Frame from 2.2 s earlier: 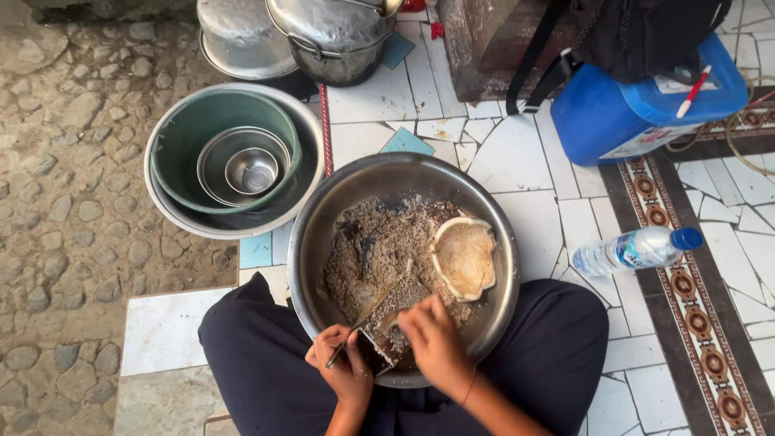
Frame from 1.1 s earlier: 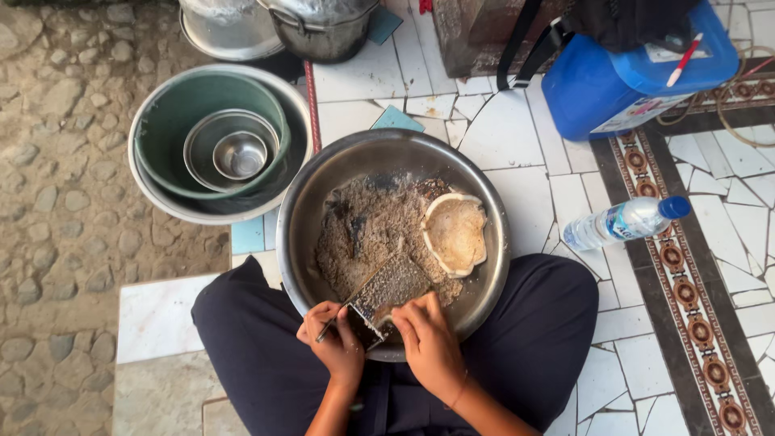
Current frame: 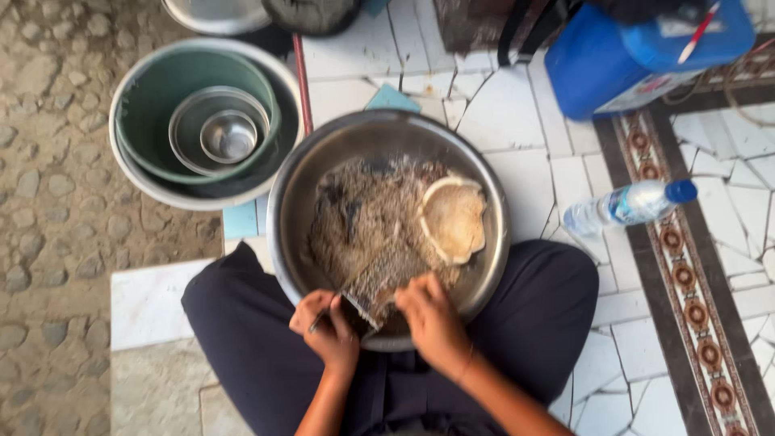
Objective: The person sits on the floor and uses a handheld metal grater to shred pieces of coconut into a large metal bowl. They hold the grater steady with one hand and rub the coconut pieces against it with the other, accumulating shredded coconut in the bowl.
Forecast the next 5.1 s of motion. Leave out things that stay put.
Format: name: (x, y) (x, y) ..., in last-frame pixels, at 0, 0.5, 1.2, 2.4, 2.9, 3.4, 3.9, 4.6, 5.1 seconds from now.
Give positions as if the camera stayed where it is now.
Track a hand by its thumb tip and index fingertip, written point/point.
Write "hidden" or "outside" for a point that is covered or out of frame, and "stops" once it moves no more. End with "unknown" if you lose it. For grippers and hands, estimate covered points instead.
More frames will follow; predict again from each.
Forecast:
metal box grater: (381, 286) (378, 284) (383, 286) (382, 288) (379, 293) (377, 292) (401, 300) stops
thin worn coconut piece: (391, 303) (401, 274) (415, 276) (418, 274) (398, 250) (397, 279) (416, 292) (416, 260) (414, 292)
left hand: (335, 295)/(332, 301) (338, 293)/(333, 303) (340, 294)/(332, 306) (341, 293)/(336, 305) (343, 293)/(336, 307) (343, 297)/(337, 309) (387, 321)/(376, 332) stops
right hand: (400, 297)/(403, 297) (407, 271)/(410, 270) (424, 288)/(430, 257) (430, 279)/(435, 257) (390, 243)/(396, 235) (391, 251)/(405, 257) (421, 264)/(430, 272) (422, 236)/(431, 240) (418, 260)/(429, 274)

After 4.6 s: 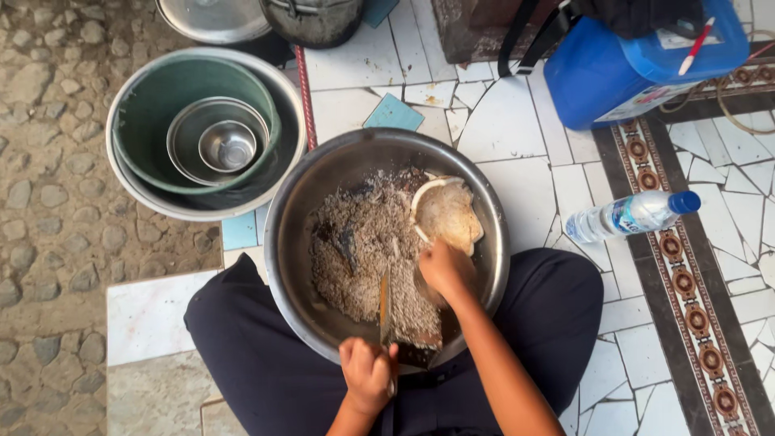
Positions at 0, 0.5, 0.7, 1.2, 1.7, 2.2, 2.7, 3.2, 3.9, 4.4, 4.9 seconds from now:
metal box grater: (411, 315) (408, 319) (410, 313) (411, 316) (396, 312) (394, 313) (394, 319) (398, 316) (425, 352) stops
thin worn coconut piece: (425, 282) (425, 316) (420, 267) (420, 245) (354, 233) stops
large curved coconut piece: (446, 216) (446, 216) (446, 216) (446, 216) (448, 230) (445, 255) (415, 266) (462, 233) (487, 244) (490, 297) (478, 267)
left hand: (394, 343)/(386, 355) (396, 342)/(387, 356) (395, 343)/(388, 356) (395, 340)/(386, 350) (364, 324)/(356, 329) (357, 322)/(348, 326) (358, 322)/(350, 326) (358, 322)/(350, 328) (337, 379)/(315, 340) (465, 264)/(452, 202) (433, 230)/(402, 232)
right hand: (426, 250)/(435, 254) (422, 275)/(434, 289) (421, 249)/(431, 259) (418, 241)/(429, 248) (449, 192)/(444, 168) (454, 239)/(439, 215) (420, 266)/(409, 236) (500, 197)/(462, 194) (510, 222)/(471, 201) (492, 239)/(448, 240) (485, 223)/(457, 223)

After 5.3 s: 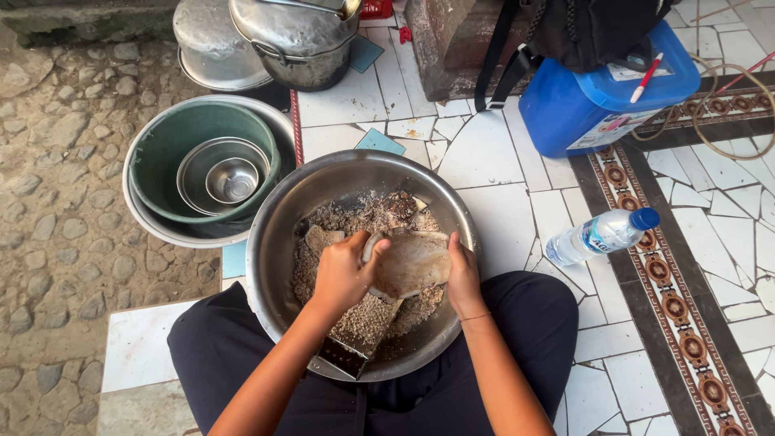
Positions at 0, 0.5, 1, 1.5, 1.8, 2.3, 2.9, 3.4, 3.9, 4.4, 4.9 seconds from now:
large curved coconut piece: (408, 264) (392, 267) (428, 261) (430, 268) (430, 284) (428, 243) (417, 281) (422, 277) (403, 297) (365, 223) (352, 217)
small coconut chip: hidden hidden hidden hidden (368, 190) (372, 205) (376, 220) (376, 220) (376, 220) hidden hidden
left hand: (388, 241)/(372, 250) (366, 234)/(357, 250) (426, 271)/(423, 222) (423, 255)/(424, 248) (373, 191)/(371, 204) (395, 233)/(364, 206) (408, 303)/(396, 255) (395, 303)/(403, 254) (379, 274)/(398, 253) (346, 227)/(338, 217) (380, 266)/(379, 254)
right hand: (458, 237)/(442, 232) (444, 237)/(425, 250) (452, 244)/(436, 240) (453, 248)/(440, 245) (484, 238)/(456, 247) (480, 230)/(462, 230) (462, 239)/(439, 246) (469, 228)/(444, 243) (483, 211)/(455, 217) (471, 213)/(444, 207) (462, 227)/(437, 220)

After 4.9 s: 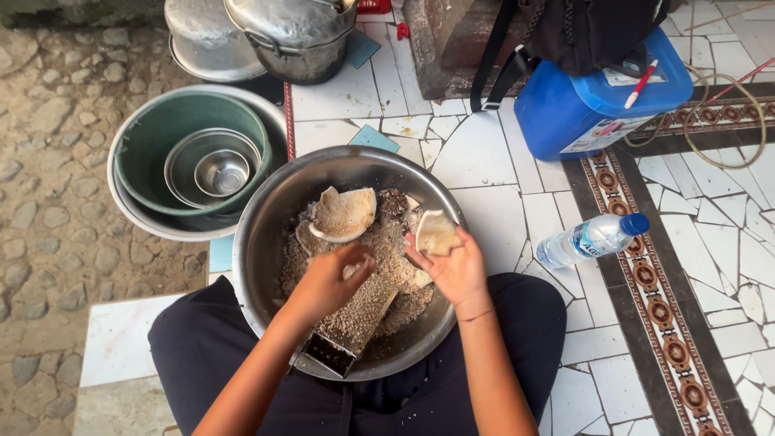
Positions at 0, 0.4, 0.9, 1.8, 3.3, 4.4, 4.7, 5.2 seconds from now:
metal box grater: (350, 323) (350, 323) (326, 311) (316, 311) (322, 291) (318, 285) stops
squarish coconut chunk: (437, 234) (382, 281) (386, 302) (376, 321) (396, 279) (366, 332) stops
left hand: (373, 264)/(373, 252) (299, 338)/(308, 331) (312, 333)/(318, 347) (310, 337)/(319, 350) (318, 340)/(324, 350) (314, 345)/(320, 354) (313, 344)/(319, 353) (315, 338)/(320, 348)
right hand: (458, 227)/(432, 219) (397, 281)/(384, 274) (375, 296)/(379, 298) (381, 300)/(391, 317) (396, 261)/(399, 284) (365, 302)/(377, 320) (376, 290)/(383, 307) (374, 295)/(383, 316)

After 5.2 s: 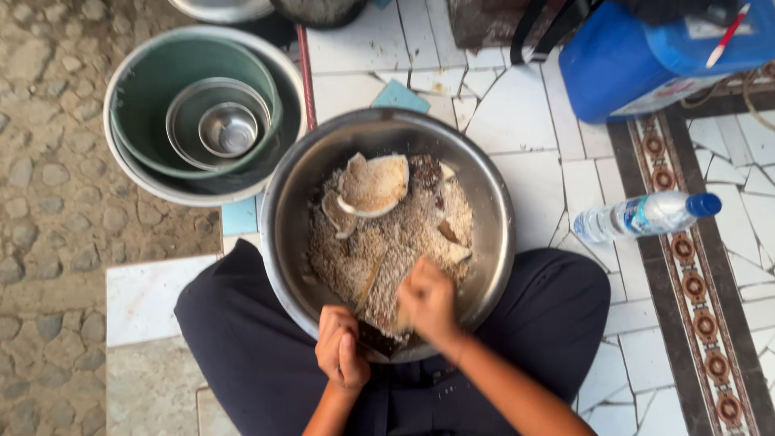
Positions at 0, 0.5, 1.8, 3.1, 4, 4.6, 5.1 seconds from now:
metal box grater: (387, 303) (392, 305) (391, 308) (387, 313) (379, 319) stops
squarish coconut chunk: (404, 314) (420, 264) (413, 269) (403, 284) (389, 301) (398, 297) (402, 283)
right hand: (408, 280)/(419, 303) (420, 245)/(430, 264) (408, 240)/(422, 260) (397, 260)/(408, 277) (384, 266)/(397, 284) (387, 307)/(402, 286) (405, 298)/(400, 271)

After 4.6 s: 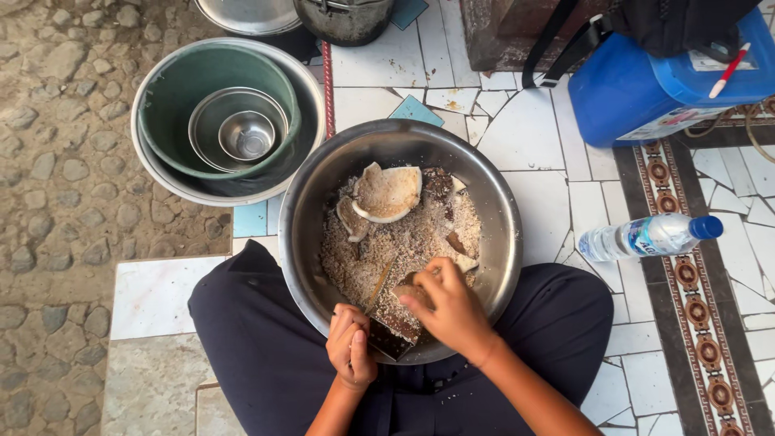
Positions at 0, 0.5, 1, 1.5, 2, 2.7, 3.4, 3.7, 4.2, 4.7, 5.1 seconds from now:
squarish coconut chunk: (412, 293) (416, 281) (408, 275) (411, 310) (426, 296) (416, 302) (411, 304) (417, 289) (418, 295) (422, 275) (423, 276)
right hand: (401, 302)/(415, 283) (419, 294)/(415, 269) (409, 275)/(410, 265) (399, 318)/(398, 301) (412, 293)/(413, 287) (406, 312)/(408, 302) (400, 314)/(403, 302) (404, 301)/(406, 295) (410, 297)/(413, 289) (407, 277)/(413, 275) (408, 277)/(412, 274)

